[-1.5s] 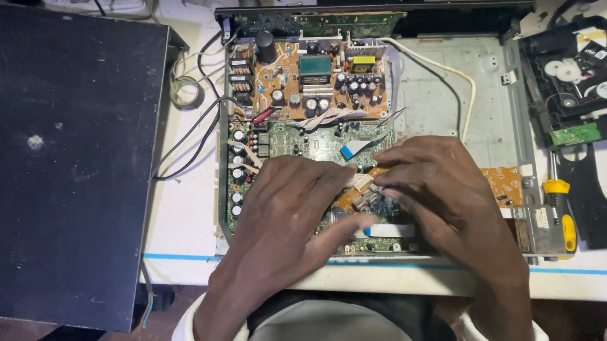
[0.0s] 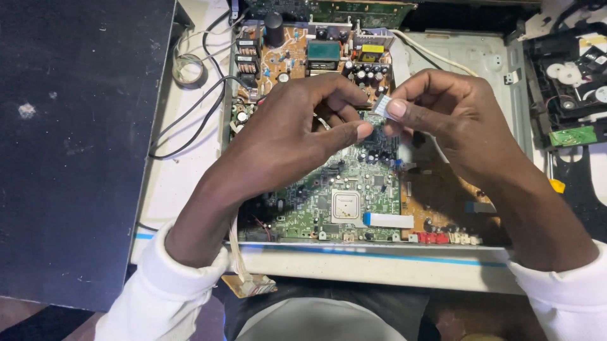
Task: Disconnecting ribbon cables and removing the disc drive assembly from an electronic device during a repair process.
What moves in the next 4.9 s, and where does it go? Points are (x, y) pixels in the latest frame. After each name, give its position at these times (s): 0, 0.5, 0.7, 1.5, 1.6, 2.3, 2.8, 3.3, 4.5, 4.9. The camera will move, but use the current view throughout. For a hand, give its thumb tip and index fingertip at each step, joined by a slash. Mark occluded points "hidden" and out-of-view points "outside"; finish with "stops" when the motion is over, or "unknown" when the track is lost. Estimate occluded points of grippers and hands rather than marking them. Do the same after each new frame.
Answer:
long gray ribbon cable with blue tip: (400, 64) (396, 63) (396, 62) (421, 51) (414, 51) (416, 45) (412, 40) (418, 35) (417, 40) (417, 41)
left hand: (369, 128)/(368, 111) (370, 124)/(365, 130) (369, 120)/(365, 133) (298, 3)/outside (299, 13)/(289, 23) (322, 47)/(325, 50) (322, 50)/(325, 52) (332, 57)/(332, 54) (325, 59)/(328, 50) (325, 60)/(327, 49)
right hand: (387, 109)/(392, 110) (378, 119)/(384, 119) (377, 120)/(383, 122) (397, 103)/(402, 99) (396, 103)/(395, 100) (418, 75)/(415, 72) (391, 110)/(407, 80) (383, 109)/(398, 80) (376, 110)/(390, 83) (377, 111)/(391, 84)

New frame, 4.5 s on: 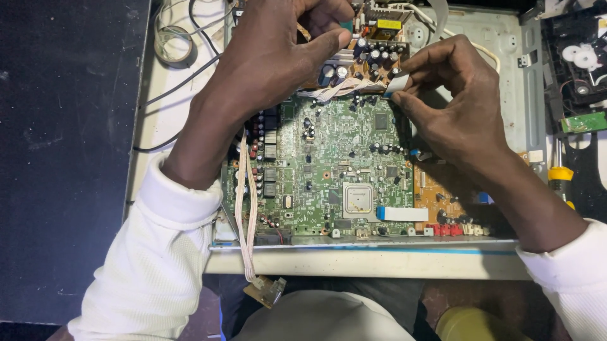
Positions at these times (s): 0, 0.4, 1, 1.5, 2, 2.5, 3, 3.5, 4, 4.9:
long gray ribbon cable with blue tip: (441, 15) (441, 16) (440, 19) (443, 18) (443, 15) (438, 15) (435, 8) (433, 13) (424, 43) (418, 47)
left hand: (343, 34)/(346, 24) (344, 35)/(345, 22) (342, 36)/(348, 18) (344, 37)/(346, 26) (344, 39)/(348, 30) (347, 39)/(347, 26) (343, 40)/(347, 31) (348, 39)/(349, 29) (340, 41)/(349, 19) (343, 34)/outside
right hand: (392, 95)/(412, 65) (393, 95)/(412, 66) (391, 100)/(411, 69) (390, 100)/(403, 75) (391, 100)/(395, 72) (393, 95)/(391, 89) (384, 103)/(392, 91) (402, 102)/(390, 96) (411, 145)/(396, 106) (413, 127)/(395, 108)

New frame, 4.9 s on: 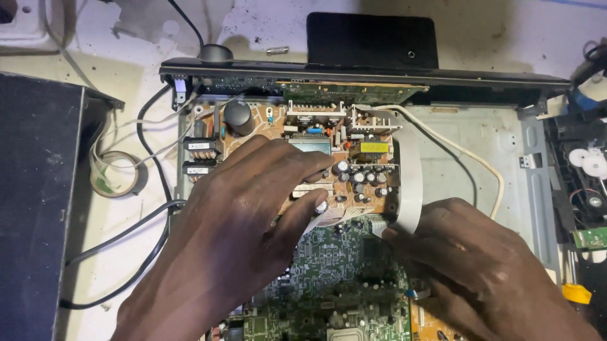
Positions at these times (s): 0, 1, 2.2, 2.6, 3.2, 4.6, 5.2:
left hand: (320, 192)/(335, 151) (323, 201)/(331, 154) (325, 199)/(330, 172) (319, 190)/(328, 172) (321, 197)/(329, 178) (422, 227)/(400, 216) (381, 165)/(379, 164)
right hand: (409, 277)/(386, 235) (389, 246)/(382, 224) unknown

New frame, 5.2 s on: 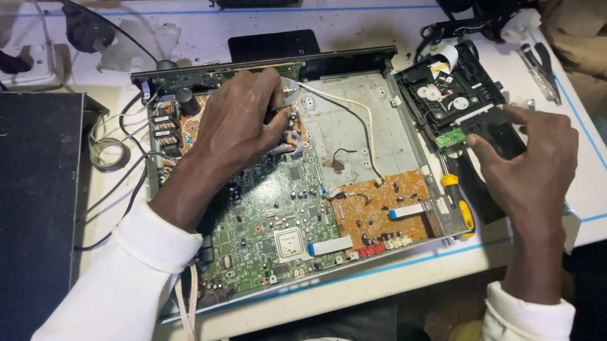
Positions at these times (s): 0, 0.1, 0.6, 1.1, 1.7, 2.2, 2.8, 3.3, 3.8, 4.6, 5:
black disc drive assembly: (453, 102) (453, 102) (486, 87) (556, 136) (530, 174) (525, 193) (533, 254) (536, 274) (526, 205) (350, 229) (349, 225)
cream white cable: (363, 107) (363, 107) (363, 107) (350, 104) (312, 97) (308, 112) (309, 128) (327, 130) stops
left hand: (278, 111)/(272, 107) (293, 112)/(278, 100) (297, 104)/(279, 104) (377, 161)/(386, 151) (349, 162)/(332, 157) (332, 168)/(335, 156) (297, 190)/(328, 177) (252, 269)/(265, 250) unknown
right hand: (469, 140)/(503, 110) (465, 143)/(520, 104) (553, 113)/(560, 113) outside/(570, 89) (567, 222)/(569, 234) (553, 242)/(566, 249) (558, 296)/(591, 284) (563, 302)/(588, 262) (577, 273)/(606, 242) (421, 227)/(433, 218) (414, 223)/(429, 213)

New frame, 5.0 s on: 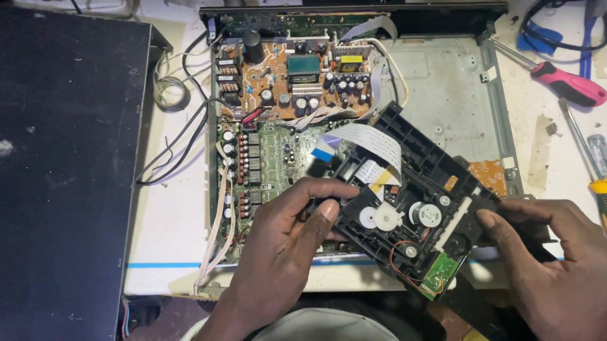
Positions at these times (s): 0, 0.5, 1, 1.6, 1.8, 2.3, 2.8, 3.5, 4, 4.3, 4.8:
black disc drive assembly: (408, 204) (408, 204) (409, 203) (414, 202) (414, 202) (414, 202) (410, 206) (401, 213) (399, 215) (398, 219) (398, 220)
left hand: (333, 205)/(357, 195) (326, 233)/(362, 201) (338, 230)/(360, 195) (334, 221)/(362, 194) (340, 223)/(364, 198) (344, 224)/(366, 198) (351, 229)/(363, 200) (340, 206)/(341, 213) (348, 209)/(347, 221) (352, 213)/(348, 228) (354, 211)/(341, 232)
right hand: (485, 215)/(504, 207) (487, 214)/(504, 207) (493, 214)/(508, 209) (491, 217)/(507, 208) (492, 216)/(508, 206) (492, 217)/(507, 209) (486, 232)/(500, 210) (441, 244)/(473, 190) (430, 251)/(470, 198) (429, 253)/(468, 199) (437, 259)/(464, 193)

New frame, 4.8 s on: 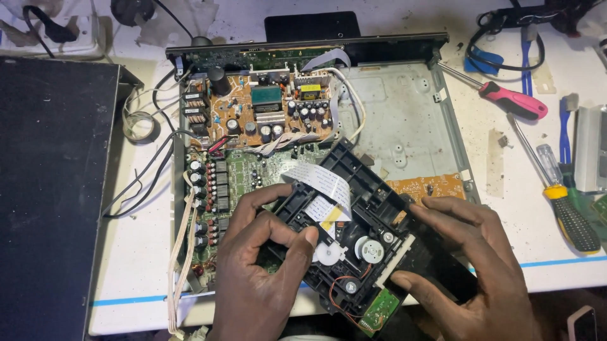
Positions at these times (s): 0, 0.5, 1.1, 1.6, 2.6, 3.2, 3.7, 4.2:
black disc drive assembly: (356, 237) (350, 242) (346, 239) (346, 239) (347, 242) (337, 242) stops
left hand: (311, 231)/(301, 253) (314, 232)/(298, 259) (314, 226)/(294, 253) (315, 224)/(296, 251) (322, 229)/(305, 251) (267, 253)/(293, 242) (270, 255)/(294, 240) (273, 262)/(298, 246)
right hand: (397, 273)/(417, 206) (363, 208)/(361, 187) (366, 202)/(361, 189) (364, 200)/(359, 182) (370, 210)/(363, 186) (373, 207)/(370, 186) stops

